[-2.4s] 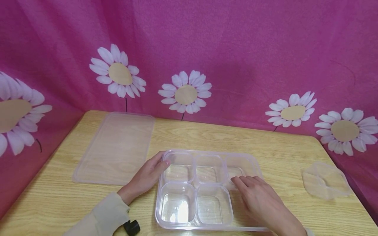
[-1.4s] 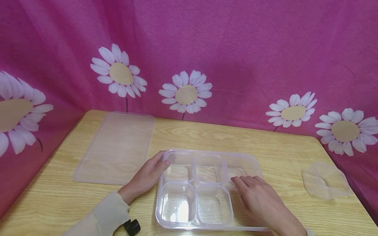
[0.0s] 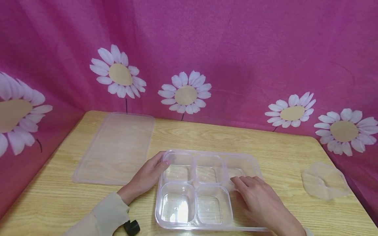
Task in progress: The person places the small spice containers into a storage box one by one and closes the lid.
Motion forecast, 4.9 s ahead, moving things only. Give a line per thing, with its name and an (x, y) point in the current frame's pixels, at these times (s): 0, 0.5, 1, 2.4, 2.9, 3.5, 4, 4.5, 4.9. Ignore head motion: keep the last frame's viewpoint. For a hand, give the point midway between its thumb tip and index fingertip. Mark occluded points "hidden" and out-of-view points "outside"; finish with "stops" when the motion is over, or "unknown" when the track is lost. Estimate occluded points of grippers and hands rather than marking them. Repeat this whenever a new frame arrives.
small clear plastic spice container: (325, 181) (325, 181) (325, 181) (325, 181) (325, 181) (327, 181) (329, 180) (325, 181) (317, 178)
right hand: (234, 185) (233, 183) (239, 179) (286, 163) (300, 162) (307, 164) (311, 171) (302, 173) (295, 169)

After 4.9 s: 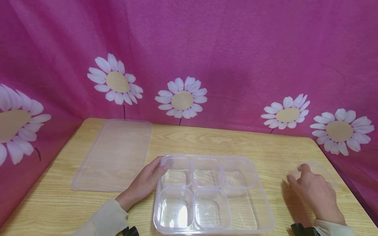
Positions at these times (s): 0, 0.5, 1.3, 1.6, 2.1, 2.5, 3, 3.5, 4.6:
small clear plastic spice container: (314, 178) (309, 176) (306, 174) (300, 173) (292, 172) (286, 172) (282, 173) (281, 172) (281, 165)
right hand: (293, 170) (289, 171) (288, 172) (284, 173) (279, 175) (274, 177) (271, 179) (271, 177) (270, 174)

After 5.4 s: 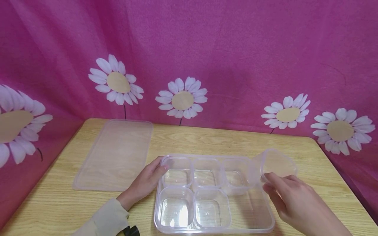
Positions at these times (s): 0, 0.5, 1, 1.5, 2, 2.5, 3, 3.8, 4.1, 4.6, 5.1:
small clear plastic spice container: (273, 168) (267, 176) (262, 183) (261, 187) (258, 193) (258, 195) (258, 198) (255, 200) (252, 202) (249, 204) (249, 205)
right hand: (261, 184) (255, 197) (251, 203) (250, 208) (249, 216) (249, 217) (249, 221) (248, 226) (248, 223) (249, 221) (250, 224)

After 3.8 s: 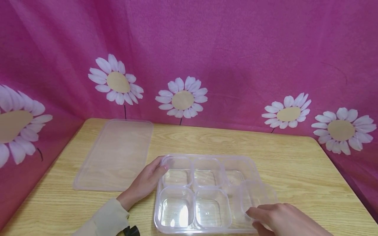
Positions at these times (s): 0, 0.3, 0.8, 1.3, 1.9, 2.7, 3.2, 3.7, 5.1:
small clear plastic spice container: (255, 200) (252, 202) (249, 204) (249, 205) (248, 206) stops
right hand: (248, 226) (248, 223) (249, 221) (250, 224) (248, 225) (248, 228) (245, 213) (250, 191) (257, 160)

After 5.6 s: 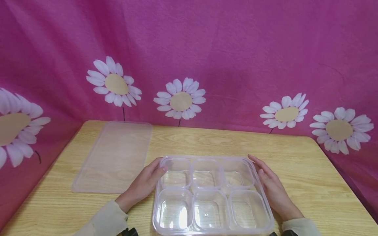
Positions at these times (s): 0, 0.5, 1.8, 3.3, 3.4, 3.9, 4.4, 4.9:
translucent rectangular box lid: (115, 156) (115, 156) (115, 156) (116, 156) (115, 156) (112, 153) (114, 148) (126, 137)
left hand: (172, 160) (172, 159) (149, 167) (138, 184) (138, 182) (136, 173) (138, 159) (129, 137)

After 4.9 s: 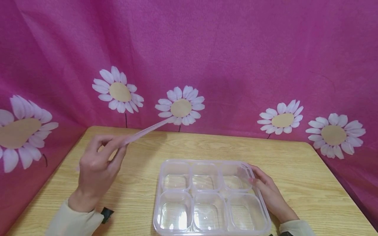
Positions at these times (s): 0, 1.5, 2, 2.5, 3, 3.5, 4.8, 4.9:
translucent rectangular box lid: (130, 140) (170, 152) (183, 166) (197, 177) (199, 189) (201, 192) (205, 195) (205, 195)
left hand: (133, 139) (107, 137) (132, 138) (153, 145) (160, 154) (164, 156) (169, 156) (169, 157)
right hand: (246, 168) (224, 150) (236, 151) (243, 160) (242, 166) (244, 170) (248, 173) (248, 172)

